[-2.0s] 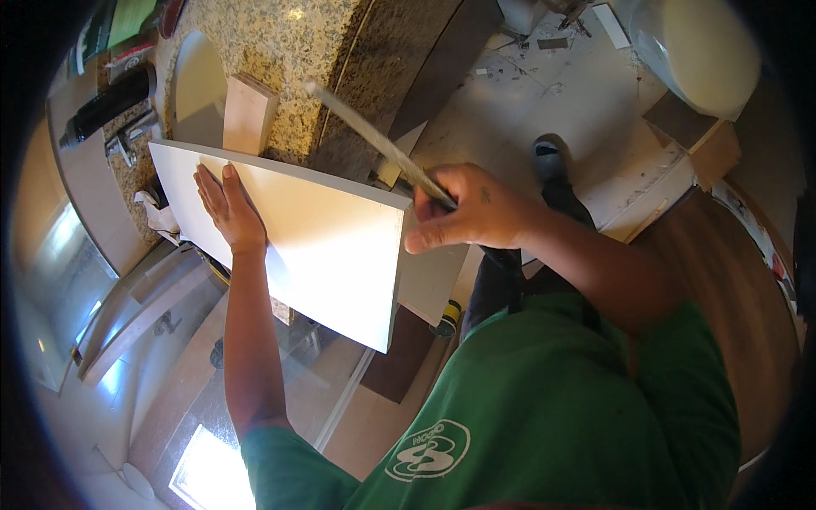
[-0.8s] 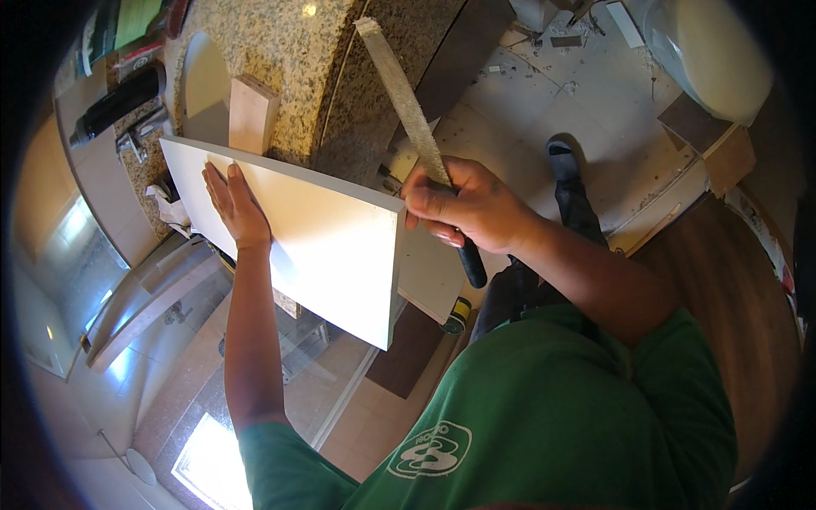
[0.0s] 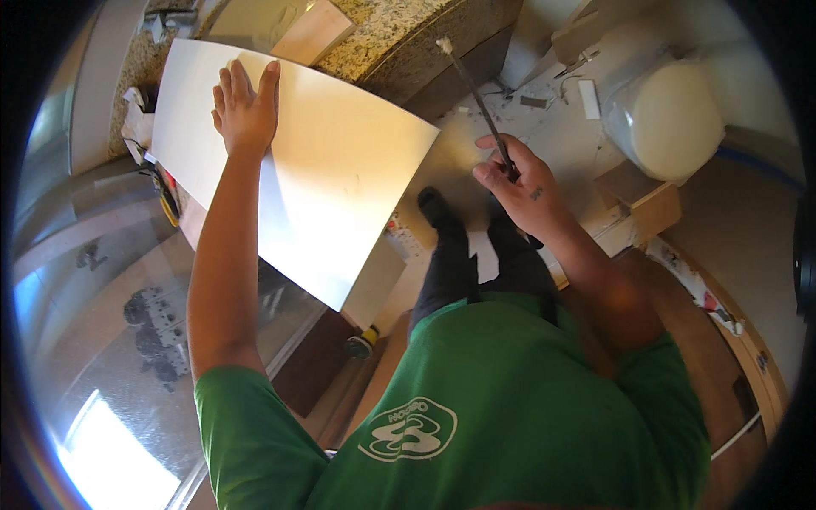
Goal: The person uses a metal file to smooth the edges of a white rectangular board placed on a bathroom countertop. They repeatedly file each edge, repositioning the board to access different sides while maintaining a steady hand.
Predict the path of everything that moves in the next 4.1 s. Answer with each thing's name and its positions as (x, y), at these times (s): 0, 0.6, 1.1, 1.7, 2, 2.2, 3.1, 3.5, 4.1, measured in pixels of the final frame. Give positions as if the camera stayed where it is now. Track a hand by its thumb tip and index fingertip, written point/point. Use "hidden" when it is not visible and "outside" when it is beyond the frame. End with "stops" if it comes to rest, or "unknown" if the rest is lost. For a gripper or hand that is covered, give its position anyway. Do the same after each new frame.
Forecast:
white rectangular board: (291, 156) (315, 147) (311, 147) (308, 148) (306, 148) (306, 143) (308, 121) (278, 112) (268, 119)
metal file with black handle: (492, 130) (470, 124) (435, 105) (441, 94) (419, 106) (413, 74) (564, 229) (579, 207) (598, 178)
right hand: (481, 166)/(480, 158) (491, 150)/(494, 161) (465, 126)/(476, 134) (467, 118)/(482, 126) (446, 121)/(461, 126) (433, 107)/(441, 104) (571, 254)/(579, 258) (607, 269)/(607, 272) (608, 204)/(605, 209)

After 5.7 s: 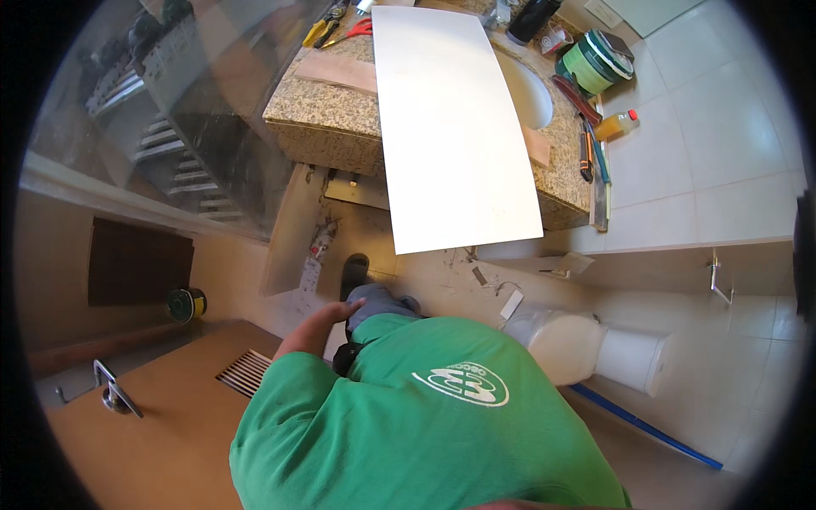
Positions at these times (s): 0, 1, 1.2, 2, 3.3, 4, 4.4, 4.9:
white rectangular board: (453, 130) (451, 141) (451, 141) (432, 155) (469, 183) (468, 185) (447, 164) (438, 146)
metal file with black handle: hidden (545, 222) (542, 220) (515, 263) (467, 307) (454, 305) (414, 268) (421, 229)
narrow wooden plank: (342, 74) (342, 74) (342, 74) (342, 74) (342, 74) (393, 89) (330, 92) (293, 111)
left hand: (363, 303)/(360, 299) (384, 130)/(404, 137) (387, 129)/(406, 139) (367, 158)/(382, 173) (408, 142)/(390, 140) (350, 70)/(345, 70) (325, 78)/(329, 93) (336, 110)/(323, 90)
right hand: (528, 372)/(524, 375) (537, 204)/(535, 203) (536, 202)/(533, 205) (513, 247)/(507, 251) (461, 290)/(458, 289) (453, 287)/(449, 284) (420, 243)/(418, 240) (421, 208)/(417, 207)

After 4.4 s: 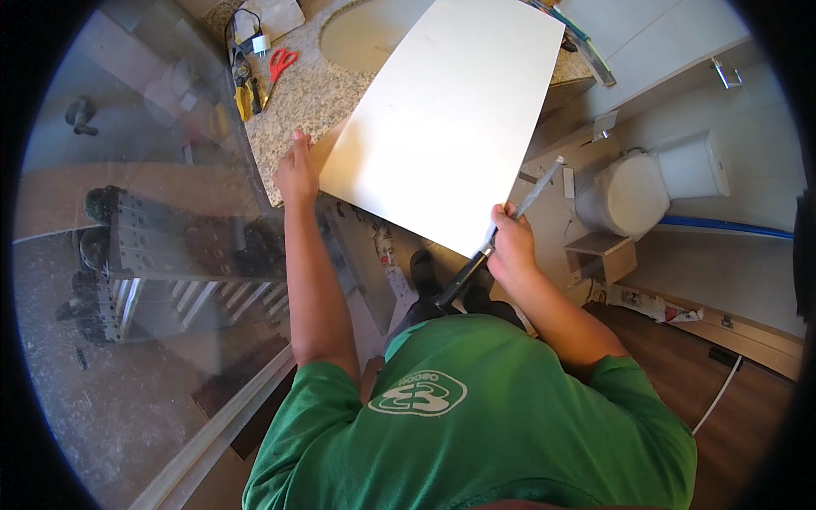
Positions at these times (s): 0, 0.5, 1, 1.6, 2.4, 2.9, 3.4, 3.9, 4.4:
white rectangular board: (449, 117) (426, 112) (422, 114) (421, 139) (430, 154) stops
metal file with black handle: (505, 229) (488, 194) (496, 189) (483, 250) (473, 236) (455, 226) (458, 224) (458, 212) (468, 236)
narrow wooden plank: (326, 147) (328, 198) (328, 198) hidden hidden hidden hidden hidden hidden
left hand: (295, 134)/(306, 141) (330, 152)/(301, 144) (404, 115)/(374, 86) (401, 113)/(372, 84) (406, 110)/(374, 79) unknown
right hand: (495, 205)/(492, 205) (474, 176)/(471, 179) (479, 175)/(477, 183) (490, 268)/(488, 257) (480, 258)/(479, 234) (469, 250)/(467, 224) (472, 249)/(469, 223) (470, 237)/(468, 210) (487, 269)/(473, 239)

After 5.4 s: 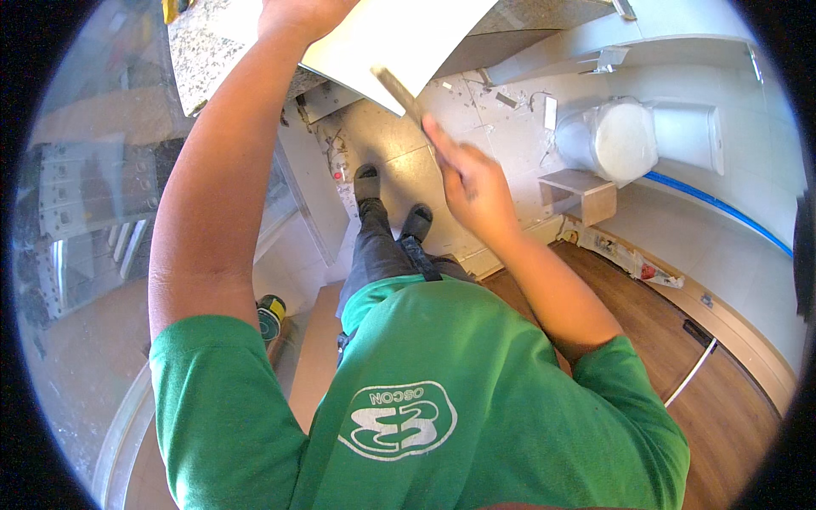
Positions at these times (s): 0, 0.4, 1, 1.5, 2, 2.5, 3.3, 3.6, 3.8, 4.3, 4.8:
white rectangular board: (394, 33) (394, 32) hidden hidden hidden (392, 18) (398, 3) (398, 3) (376, 2) (359, 10) hidden
metal file with black handle: (417, 112) (428, 99) (425, 66) (431, 85) (426, 118) (517, 117) (517, 161) (460, 130) (434, 132) (438, 58) (450, 43)
right hand: (448, 161)/(428, 118) (449, 146)/(435, 103) (451, 122)/(436, 77) (451, 138)/(433, 97) (450, 155)/(433, 114) (506, 111)/(509, 88) (511, 179)/(519, 147) (464, 176)/(472, 139) (449, 186)/(451, 147) (443, 118)/(456, 77) (458, 102)/(465, 61)

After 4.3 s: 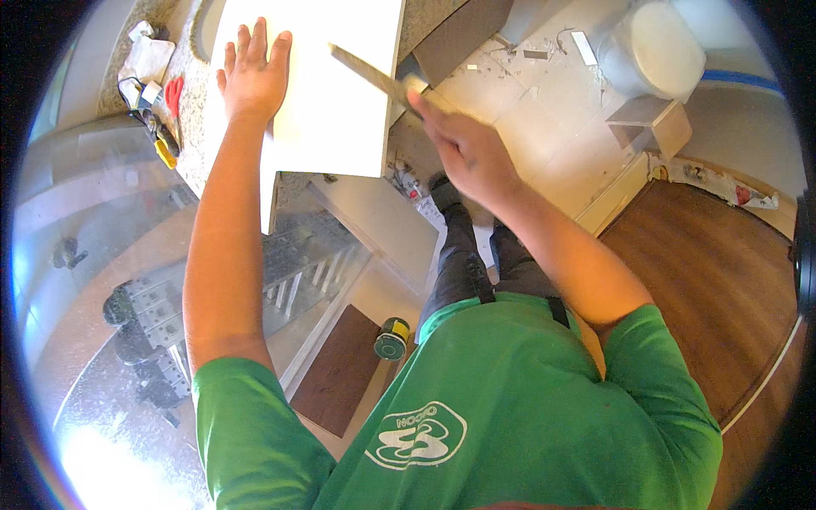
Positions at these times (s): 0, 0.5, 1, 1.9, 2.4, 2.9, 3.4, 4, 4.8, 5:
white rectangular board: (312, 74) hidden hidden (324, 81) (335, 83) (339, 77) (344, 71) (347, 51) hidden hidden
metal file with black handle: (393, 88) (390, 70) (403, 59) (388, 92) (399, 53) (393, 74) (422, 35) (436, 2) outside (445, 26)
right hand: (436, 139)/(419, 98) (439, 119)/(415, 79) (458, 104)/(423, 65) (449, 145)/(413, 104) (449, 108)/(417, 67) (450, 125)/(415, 88) (456, 71)/(431, 36) (454, 32)/outside (462, 28)/outside (474, 57)/(456, 24)

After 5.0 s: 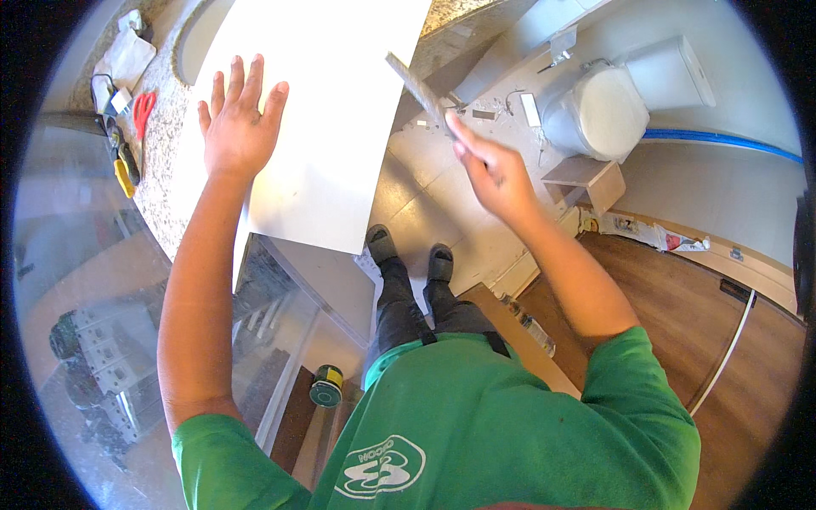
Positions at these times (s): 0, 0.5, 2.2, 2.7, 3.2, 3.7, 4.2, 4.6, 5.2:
white rectangular board: hidden hidden (319, 115) (316, 106) (314, 97) (311, 87) (323, 71) (318, 51) (318, 51)
metal file with black handle: (433, 107) (437, 78) (417, 47) (422, 31) (427, 19) (445, 35) (512, 264) (513, 284) (531, 266)
right hand: (453, 141)/(445, 107) (455, 111)/(446, 80) (439, 92)/(428, 61) (438, 60)/(432, 36) (438, 43)/(430, 19) (449, 55)/(446, 31) (513, 273)/(514, 256) (515, 297)/(516, 282) (532, 278)/(532, 262)

